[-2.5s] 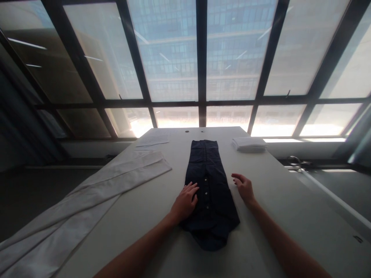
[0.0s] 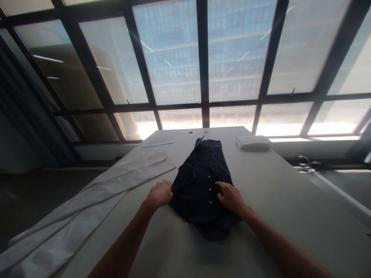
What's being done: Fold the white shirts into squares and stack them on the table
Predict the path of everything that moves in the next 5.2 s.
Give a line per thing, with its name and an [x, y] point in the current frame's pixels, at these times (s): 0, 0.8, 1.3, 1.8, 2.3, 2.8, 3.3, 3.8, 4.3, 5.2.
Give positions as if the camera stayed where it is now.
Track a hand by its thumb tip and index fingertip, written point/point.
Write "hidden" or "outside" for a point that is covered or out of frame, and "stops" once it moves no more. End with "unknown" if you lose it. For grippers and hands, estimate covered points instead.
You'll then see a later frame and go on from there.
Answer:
left hand: [171, 190]/[173, 185] [178, 164]/[177, 162] [192, 174]/[192, 169] [193, 176]/[194, 170] unknown
right hand: [221, 193]/[215, 183] [221, 193]/[215, 184] [225, 186]/[218, 180] [254, 190]/[248, 187] [233, 180]/[236, 173] [261, 175]/[260, 166] [272, 182]/[271, 177] [261, 184]/[258, 179] [255, 184]/[250, 178] [204, 172]/[206, 165]

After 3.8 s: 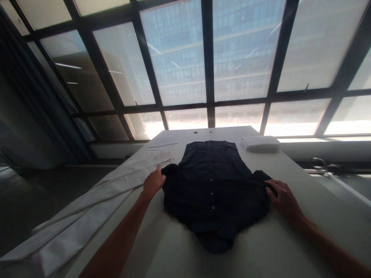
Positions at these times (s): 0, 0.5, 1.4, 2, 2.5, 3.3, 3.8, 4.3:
left hand: [162, 176]/[161, 166] [192, 181]/[193, 173] [207, 175]/[209, 168] [204, 173]/[203, 166] [194, 170]/[190, 164] [202, 176]/[204, 169] stops
right hand: [267, 188]/[264, 183] [261, 188]/[255, 181] [208, 173]/[210, 166] [226, 168]/[230, 162] [231, 167]/[236, 161] [226, 168]/[226, 160] [222, 172]/[223, 165] [223, 172]/[224, 166]

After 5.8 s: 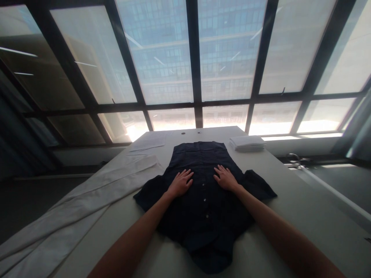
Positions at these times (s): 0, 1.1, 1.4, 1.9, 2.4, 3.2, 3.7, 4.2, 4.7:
navy button-up shirt: [204, 195] [204, 196] [204, 197] [208, 205] [207, 201] [207, 201] [210, 203] stops
left hand: [193, 180]/[194, 173] [193, 180]/[195, 173] [196, 183]/[196, 173] [198, 197]/[197, 184] [198, 173]/[197, 166] [186, 167]/[182, 162] [188, 170]/[185, 164] [210, 167]/[211, 160] [187, 160]/[184, 156]
right hand: [214, 176]/[214, 168] [214, 176]/[215, 168] [213, 176]/[214, 168] [217, 187]/[217, 177] [205, 171]/[206, 164] [222, 165]/[224, 159] [229, 168]/[230, 162] [209, 165]/[206, 158] [221, 159]/[224, 154]

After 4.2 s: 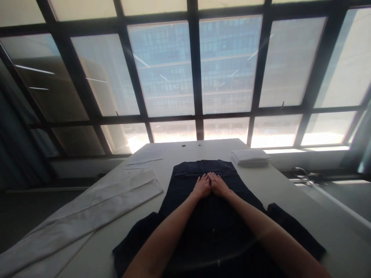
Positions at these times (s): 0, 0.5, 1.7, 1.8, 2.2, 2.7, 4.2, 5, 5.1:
navy button-up shirt: [213, 226] [213, 227] [214, 236] [215, 236] [215, 236] [214, 233] [214, 237] stops
left hand: [212, 184]/[213, 175] [187, 176]/[184, 171] [193, 166]/[189, 163] [198, 166]/[195, 162] [206, 168]/[203, 164] [187, 166]/[183, 164] [209, 197]/[208, 187] [190, 238]/[195, 218] unknown
right hand: [211, 181]/[208, 174] [223, 174]/[226, 168] [219, 165]/[223, 161] [216, 164]/[218, 160] [206, 168]/[207, 164] [222, 165]/[225, 162] [211, 191]/[210, 181] [228, 206]/[225, 194] [229, 206]/[225, 194]

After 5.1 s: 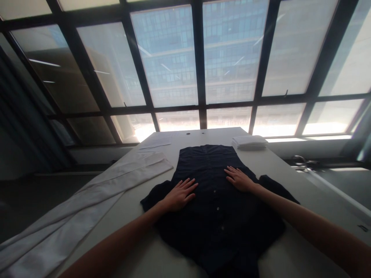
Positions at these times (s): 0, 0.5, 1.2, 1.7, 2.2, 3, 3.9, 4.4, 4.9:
right hand: [227, 177]/[224, 170] [216, 196]/[212, 185] [244, 178]/[240, 171] [274, 178]/[279, 186] [271, 177]/[271, 180] [249, 182]/[249, 174] [247, 182]/[243, 173] [262, 178]/[260, 170] [251, 182]/[253, 174]

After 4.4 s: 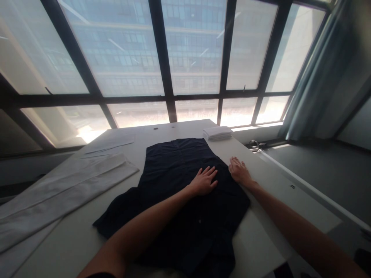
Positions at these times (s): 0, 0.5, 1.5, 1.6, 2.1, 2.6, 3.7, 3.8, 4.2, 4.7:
right hand: [230, 165]/[228, 159] [222, 170]/[223, 163] [223, 169]/[223, 162] [226, 167]/[227, 162] [220, 170]/[217, 163] [227, 165]/[225, 160] [220, 172]/[215, 164] [219, 172]/[215, 165] [221, 171]/[220, 164] [211, 183]/[206, 174]

